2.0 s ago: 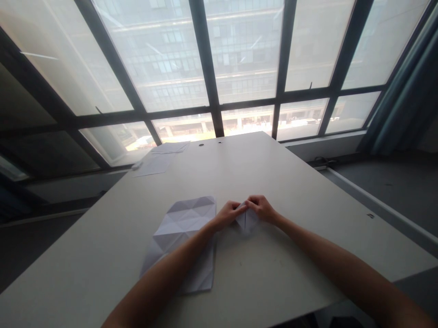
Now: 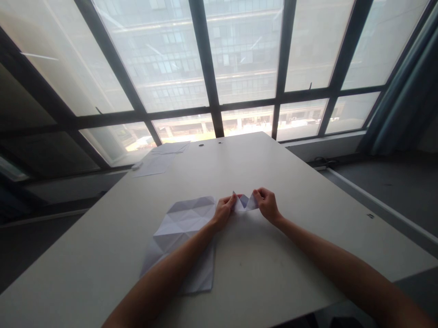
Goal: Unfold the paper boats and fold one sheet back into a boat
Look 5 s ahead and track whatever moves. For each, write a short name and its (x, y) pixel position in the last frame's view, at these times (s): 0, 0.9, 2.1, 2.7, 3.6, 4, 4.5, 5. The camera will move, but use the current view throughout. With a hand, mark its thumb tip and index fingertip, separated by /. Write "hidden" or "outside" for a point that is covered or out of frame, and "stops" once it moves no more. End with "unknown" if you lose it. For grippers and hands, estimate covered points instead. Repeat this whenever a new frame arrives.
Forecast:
white paper boat: (244, 204) (243, 193) (241, 197) (238, 195) (241, 191) (236, 196) (232, 194) (232, 194)
left hand: (236, 194)/(242, 197) (224, 189)/(229, 187) (238, 199)/(237, 193) (242, 201)/(241, 202) (227, 191)/(227, 193) (237, 197)/(237, 194) (234, 195)/(232, 189) (234, 194)/(231, 190)
right hand: (254, 190)/(256, 199) (262, 186)/(263, 187) (247, 198)/(248, 199) (244, 202)/(245, 207) (245, 199)/(247, 203) (242, 205)/(246, 210) (245, 200)/(246, 204) (254, 190)/(254, 199)

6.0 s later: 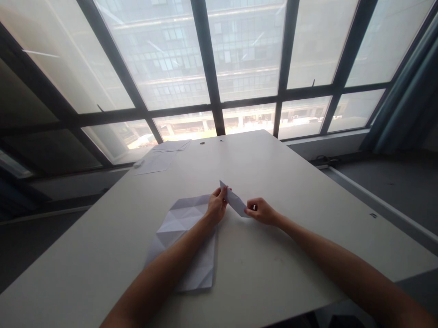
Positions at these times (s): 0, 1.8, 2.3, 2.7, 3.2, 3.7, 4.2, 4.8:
white paper boat: (235, 201) (244, 198) (243, 197) (245, 196) (247, 197) (247, 199) (246, 200) (243, 197)
left hand: (227, 187)/(228, 188) (241, 196)/(242, 199) unknown
right hand: (246, 211)/(252, 215) (253, 198)/(256, 201) (253, 199)/(255, 202) (254, 197)/(259, 200) (255, 197)/(253, 195) (253, 198)/(256, 198) (253, 198)/(257, 200) (247, 198)/(250, 202)

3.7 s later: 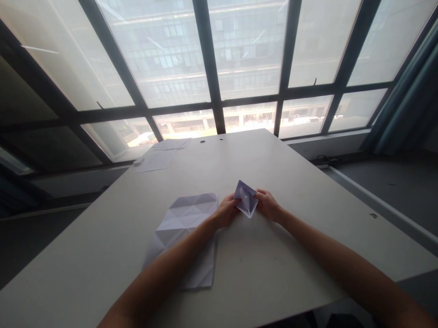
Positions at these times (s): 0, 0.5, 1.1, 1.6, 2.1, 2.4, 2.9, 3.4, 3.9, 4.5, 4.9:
white paper boat: (246, 199) (245, 199) (243, 197) (260, 171) (262, 163) stops
left hand: (245, 200)/(246, 197) (244, 202)/(244, 199) (245, 201)/(244, 198) (235, 192)/(235, 189) (236, 195)/(236, 192) (236, 194)/(236, 192) (238, 194)/(241, 194) (247, 200)/(246, 198) (240, 197)/(244, 196) (208, 197)/(211, 190) (203, 202)/(204, 198)
right hand: (253, 197)/(255, 197) (252, 198)/(256, 200) (246, 198)/(250, 201) (263, 171)/(264, 169) (265, 161)/(268, 157) (268, 153)/(272, 152) (255, 174)/(254, 179) (245, 199)/(242, 201) (243, 198)/(241, 201) (215, 199)/(214, 196) (214, 199)/(211, 199)

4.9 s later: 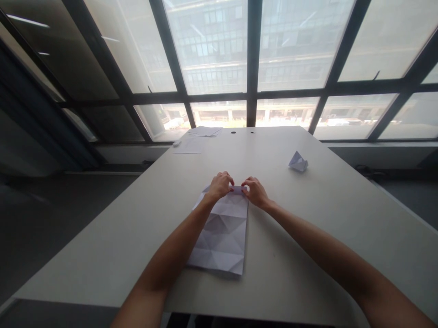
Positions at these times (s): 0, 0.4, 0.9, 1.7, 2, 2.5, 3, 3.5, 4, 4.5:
creased white paper sheet: (221, 219) (224, 219) (282, 210) (293, 207) (292, 208) (290, 207) (292, 205) (296, 205) (298, 198) (296, 197)
left hand: (233, 190)/(235, 186) (236, 184)/(235, 183) (262, 199)/(265, 188) (278, 217)/(278, 192) (275, 216)/(275, 194) (272, 203)/(275, 201) (274, 199)/(274, 200) (272, 192)/(271, 192) (269, 186)/(262, 171) (267, 189)/(266, 177)
right hand: (244, 189)/(241, 188) (244, 188)/(244, 187) (292, 182)/(291, 180) (289, 209)/(285, 191) (289, 216)/(285, 196) (294, 210)/(289, 203) (300, 205)/(295, 203) (302, 199)/(299, 192) (307, 192)/(305, 192) (305, 193)/(306, 185)

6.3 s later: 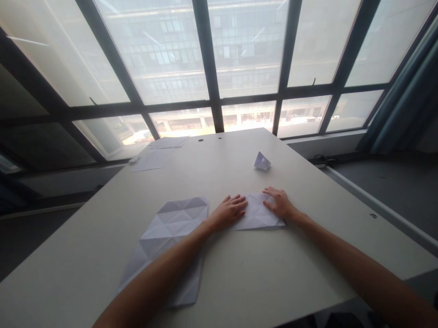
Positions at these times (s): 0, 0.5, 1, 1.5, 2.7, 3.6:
creased white paper sheet: (255, 211) (254, 213) (250, 211) (245, 219) (253, 216) (253, 216)
left hand: (245, 212)/(250, 204) (248, 217)/(251, 205) (251, 221)/(253, 206) (249, 222)/(249, 191) (246, 214)/(249, 204) (247, 220)/(254, 217)
right hand: (265, 201)/(263, 192) (263, 206)/(262, 196) (266, 192)/(260, 197) (272, 192)/(252, 196) (264, 200)/(263, 190) (264, 201)/(259, 189)

